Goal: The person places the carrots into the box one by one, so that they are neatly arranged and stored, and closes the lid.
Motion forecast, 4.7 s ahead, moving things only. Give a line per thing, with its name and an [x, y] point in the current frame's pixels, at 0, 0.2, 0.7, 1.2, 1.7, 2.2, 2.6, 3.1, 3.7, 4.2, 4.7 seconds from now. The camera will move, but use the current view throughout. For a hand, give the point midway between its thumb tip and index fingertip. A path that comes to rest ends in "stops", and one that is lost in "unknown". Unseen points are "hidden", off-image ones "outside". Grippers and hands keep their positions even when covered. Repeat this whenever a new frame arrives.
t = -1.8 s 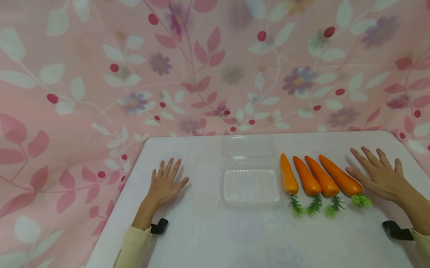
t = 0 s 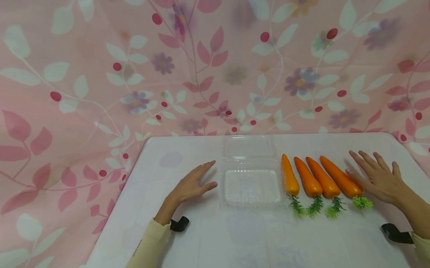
orange toy carrot with green leaves: [343, 179] [343, 179] [343, 179] [343, 179] [343, 179] [343, 179] [342, 179] [343, 178] [346, 175] [348, 172] [351, 173]

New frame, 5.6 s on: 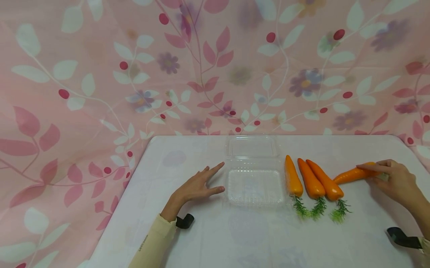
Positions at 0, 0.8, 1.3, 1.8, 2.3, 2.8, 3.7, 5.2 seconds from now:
orange toy carrot with green leaves: [357, 174] [355, 175] [354, 175] [354, 175] [355, 176] [352, 175] [350, 174] [327, 172]
right hand: [367, 175] [362, 175] [363, 173] [366, 170] [369, 171] [361, 175] [356, 176] [329, 171]

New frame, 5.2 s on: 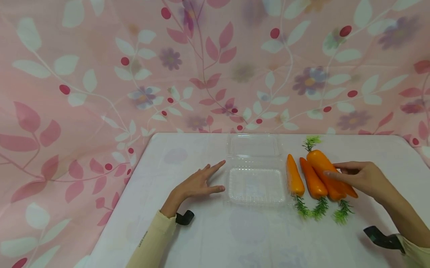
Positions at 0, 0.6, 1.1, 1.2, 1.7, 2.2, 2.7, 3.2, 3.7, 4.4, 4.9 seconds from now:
orange toy carrot with green leaves: [329, 172] [312, 172] [298, 170] [294, 170] [279, 172] [271, 174] [261, 179] [256, 184] [255, 191] [257, 195] [258, 194]
right hand: [331, 171] [313, 172] [298, 172] [294, 172] [279, 172] [266, 175] [256, 180] [252, 186] [252, 193] [254, 196] [253, 191]

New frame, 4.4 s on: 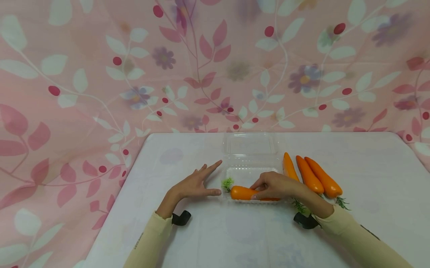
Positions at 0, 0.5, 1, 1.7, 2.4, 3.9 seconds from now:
right hand: [250, 196] [249, 190] [258, 182] [280, 173] [297, 171] [322, 176]

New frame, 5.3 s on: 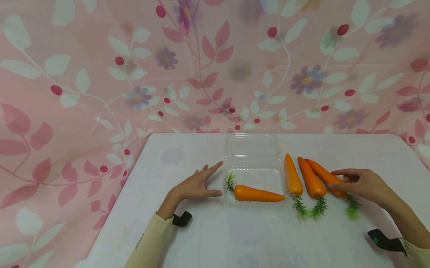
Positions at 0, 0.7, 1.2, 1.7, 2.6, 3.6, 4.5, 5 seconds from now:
orange toy carrot with green leaves: [328, 179] [334, 176] [339, 173] [342, 172] [347, 172] [350, 176] stops
right hand: [332, 181] [342, 178] [348, 176] [351, 173] [360, 175] [358, 175] [358, 169] [360, 171]

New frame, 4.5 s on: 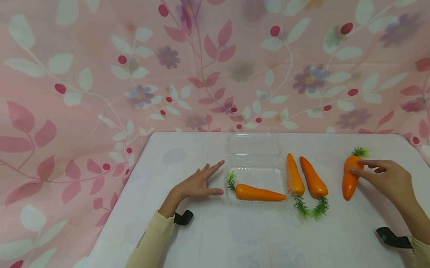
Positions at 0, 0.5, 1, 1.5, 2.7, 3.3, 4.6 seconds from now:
orange toy carrot with green leaves: [351, 176] [351, 176] [350, 177] [352, 179] [353, 173] [345, 168] [317, 169]
right hand: [361, 169] [362, 171] [360, 173] [355, 177] [354, 172] [345, 170] [315, 171]

